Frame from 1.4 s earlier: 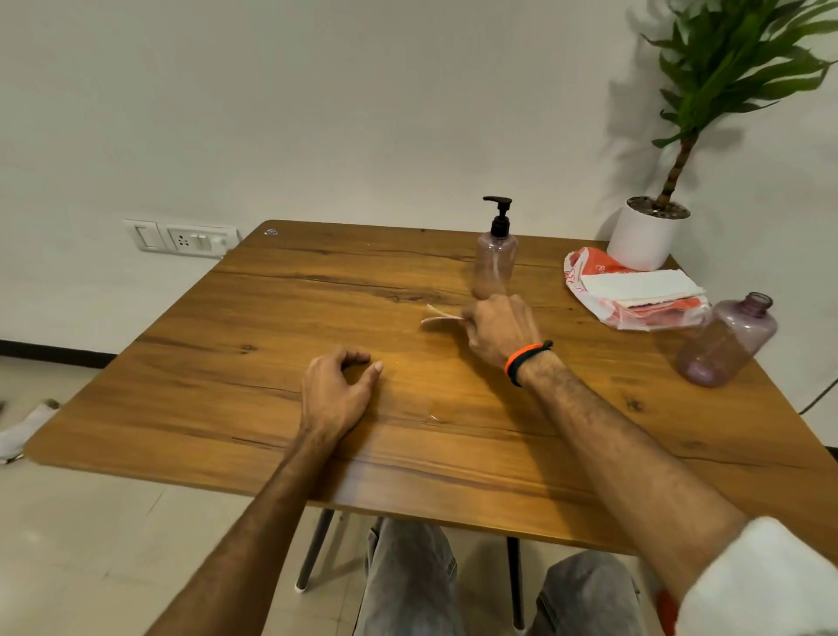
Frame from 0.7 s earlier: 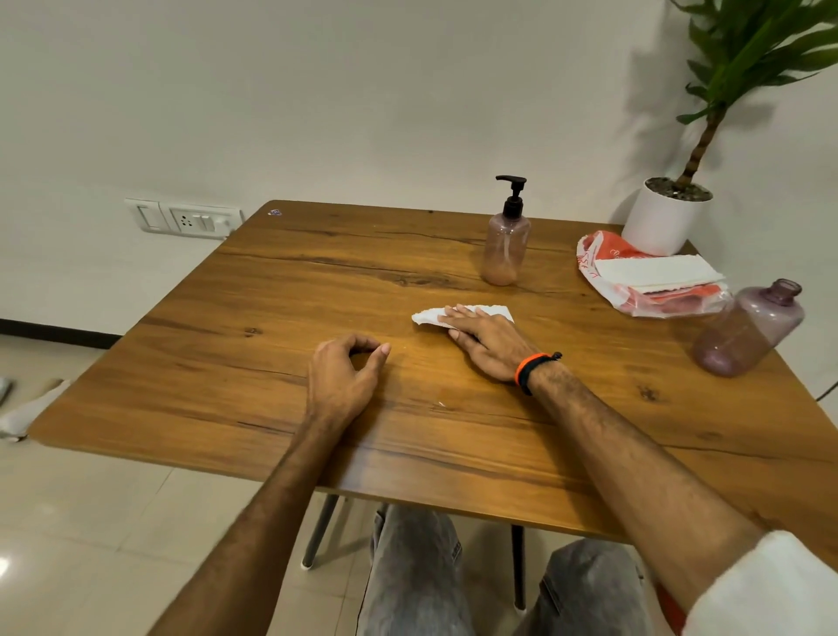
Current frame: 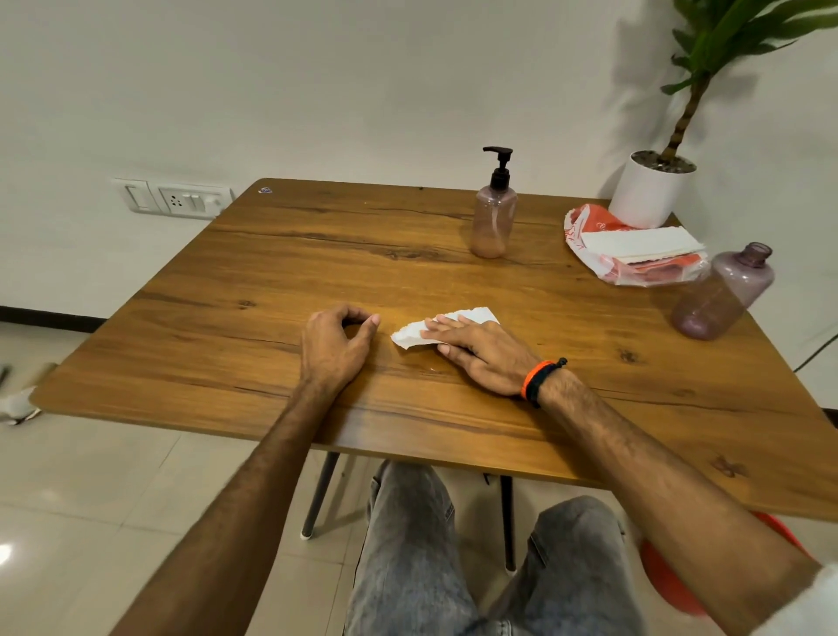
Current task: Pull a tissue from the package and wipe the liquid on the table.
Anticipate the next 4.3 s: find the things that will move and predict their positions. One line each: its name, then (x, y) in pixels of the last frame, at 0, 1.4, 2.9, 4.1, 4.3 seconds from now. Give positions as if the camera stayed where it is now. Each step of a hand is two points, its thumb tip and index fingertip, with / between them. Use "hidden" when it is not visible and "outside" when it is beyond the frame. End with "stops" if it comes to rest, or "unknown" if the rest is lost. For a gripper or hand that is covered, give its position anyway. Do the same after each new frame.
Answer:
white paper tissue: (443, 324) (460, 424) (473, 333) (477, 349) (496, 337)
left hand: (376, 314)/(369, 316) (379, 340)/(381, 326) (449, 342)/(433, 321) (453, 346)/(431, 312) (419, 342)/(400, 311)
right hand: (444, 344)/(422, 330) (467, 452)/(437, 430) (477, 330)/(485, 315) (459, 337)/(463, 329) (480, 311)/(484, 303)

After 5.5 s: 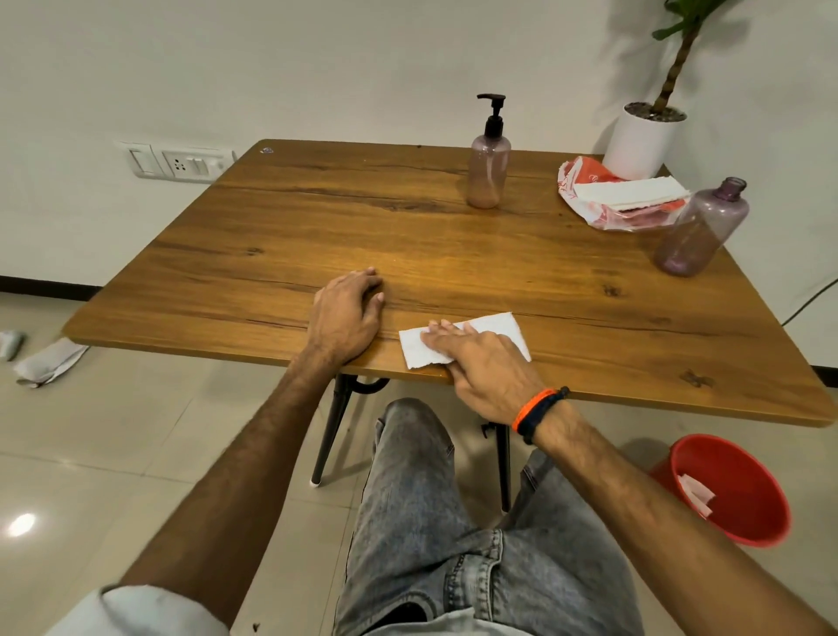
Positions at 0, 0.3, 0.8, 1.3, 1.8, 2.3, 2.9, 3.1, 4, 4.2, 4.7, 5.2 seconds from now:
white paper tissue: (465, 336) (465, 377) (428, 316) (441, 367) (416, 375) (462, 301) (462, 289) (453, 295) (446, 308) (447, 313) (449, 300) (492, 246)
left hand: (381, 293)/(380, 275) (380, 297)/(379, 279) (381, 297)/(379, 278) (379, 296)/(377, 278) (380, 297)/(378, 279) (395, 280)/(393, 268) (443, 285)/(433, 276) (434, 282)/(432, 272) (410, 279)/(432, 270) (440, 293)/(427, 273) (440, 286)/(420, 260) (392, 264)/(384, 243)
right hand: (456, 357)/(422, 324) (475, 407)/(422, 374) (464, 325)/(430, 303) (471, 371)/(424, 352) (458, 387)/(414, 348) (463, 276)/(453, 281) (464, 265)/(462, 267) (463, 291)/(463, 273) (480, 299)/(454, 287) (481, 297)/(451, 283) (453, 297)/(455, 279) (494, 239)/(490, 227)

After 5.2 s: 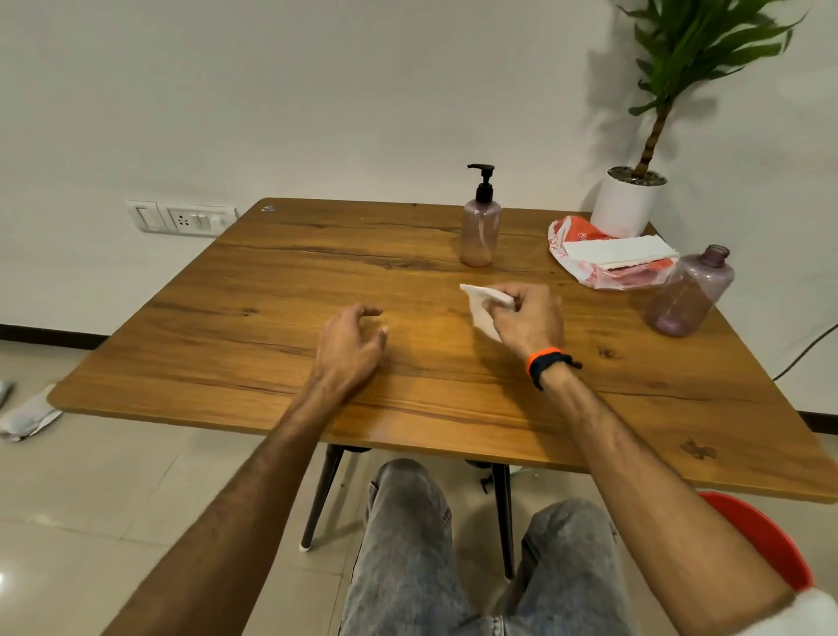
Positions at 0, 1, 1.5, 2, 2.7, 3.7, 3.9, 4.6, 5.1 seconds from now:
white paper tissue: (486, 308) (409, 353) (455, 290) (414, 343) (405, 297) (416, 279) (386, 299) (415, 263) (408, 284)
left hand: (388, 327)/(380, 305) (361, 332)/(358, 319) stops
right hand: (488, 302)/(483, 290) (424, 369)/(391, 350) (472, 298)/(453, 284) (433, 359)/(393, 342) (415, 311)/(391, 295) (428, 291)/(406, 275) (405, 315)/(374, 301) (429, 278)/(405, 258) (409, 296)/(399, 277)

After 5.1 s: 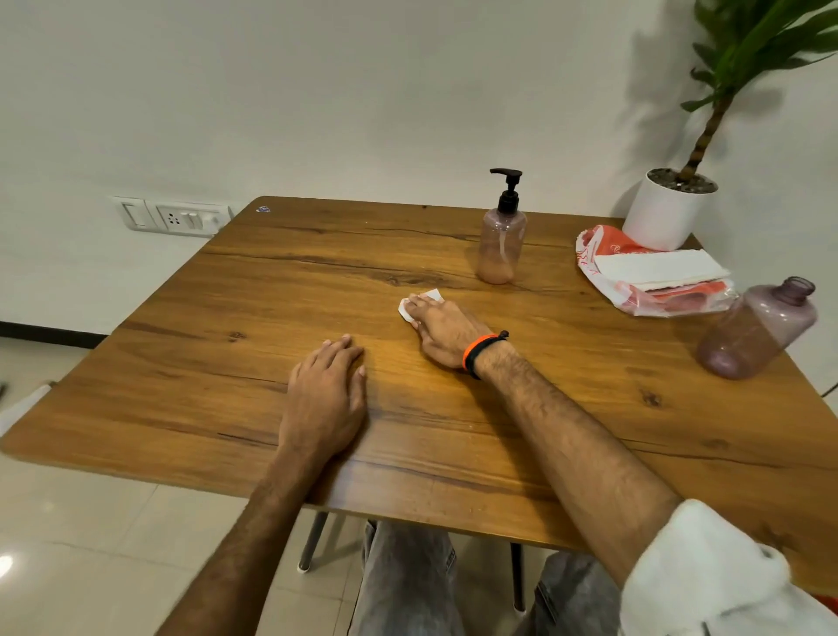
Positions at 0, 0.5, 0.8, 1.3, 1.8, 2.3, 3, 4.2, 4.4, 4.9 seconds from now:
white paper tissue: (418, 306) (504, 303) (518, 315) (527, 355) (509, 400) (479, 428) (478, 524) (456, 497) (429, 450) (455, 507)
left hand: (362, 370)/(359, 346) (363, 369)/(359, 346) (364, 369)/(360, 346) (364, 372)/(361, 348) (367, 383)/(364, 357) (370, 384)/(364, 358) (371, 388)/(365, 363) (370, 396)/(364, 368) stops
right hand: (418, 321)/(407, 297) (505, 318)/(491, 297) (518, 331)/(504, 306) (526, 375)/(511, 345) (501, 422)/(487, 384) (475, 456)/(454, 413) (489, 505)/(454, 477) (482, 497)/(430, 466) (458, 475)/(408, 443) (485, 515)/(431, 486)

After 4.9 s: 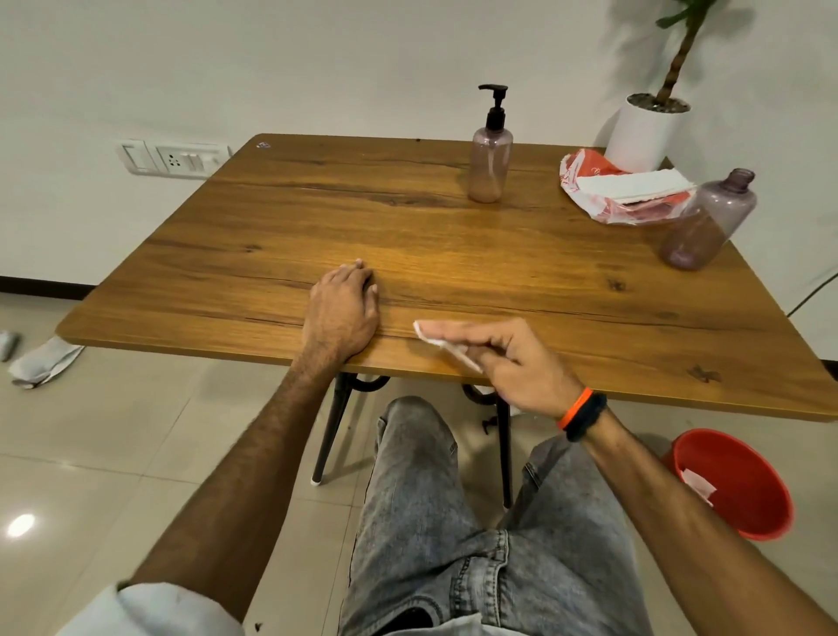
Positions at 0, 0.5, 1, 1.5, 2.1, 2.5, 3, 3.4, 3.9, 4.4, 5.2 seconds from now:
white paper tissue: (446, 348) (443, 339) (475, 303) (495, 326) (499, 355) (472, 301) (432, 365) (417, 287) (422, 359) (446, 289) (447, 295)
left hand: (374, 287)/(368, 268) (374, 286)/(368, 268) (374, 286)/(368, 267) (374, 285)/(366, 267) (374, 287)/(366, 269) (372, 286)/(366, 268) (372, 286)/(366, 268) (368, 286)/(367, 267) (368, 286)/(368, 268) (428, 283)/(417, 273) (433, 297)/(428, 273)
right hand: (471, 355)/(427, 329) (473, 372)/(419, 347) (497, 323)/(458, 305) (520, 337)/(479, 311) (530, 389)/(480, 362) (504, 320)/(465, 292) (469, 386)/(417, 372) (435, 310)/(398, 297) (440, 353)/(399, 342) (457, 286)/(452, 268) (477, 287)/(462, 283)

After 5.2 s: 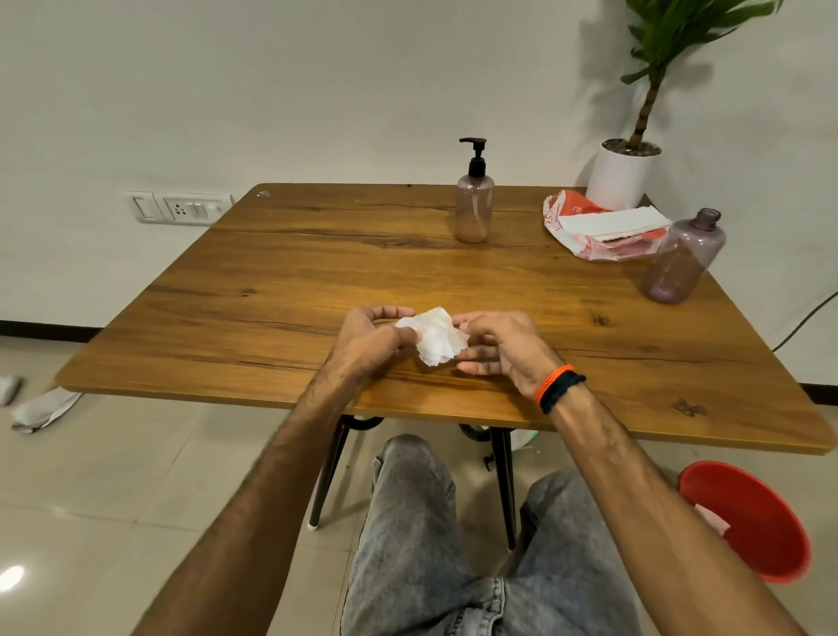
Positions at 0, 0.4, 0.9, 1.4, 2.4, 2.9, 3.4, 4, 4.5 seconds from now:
white paper tissue: (433, 336) (435, 336) (443, 336) (448, 336) (485, 302) (388, 373) (484, 277) (393, 313) (379, 304)
left hand: (420, 338)/(415, 315) (431, 331)/(415, 313) (408, 334)/(428, 331) (437, 338)/(419, 314) (394, 302)/(394, 301) (355, 318)/(358, 301) (356, 317)/(359, 302) (346, 306)/(353, 293) (346, 308)/(354, 292)
right hand: (462, 327)/(448, 324) (444, 337)/(448, 327) (471, 329)/(458, 333) (453, 337)/(457, 319) (489, 300)/(486, 287) (413, 392)/(388, 376) (506, 289)/(485, 276) (425, 320)/(396, 320) (406, 318)/(381, 317)

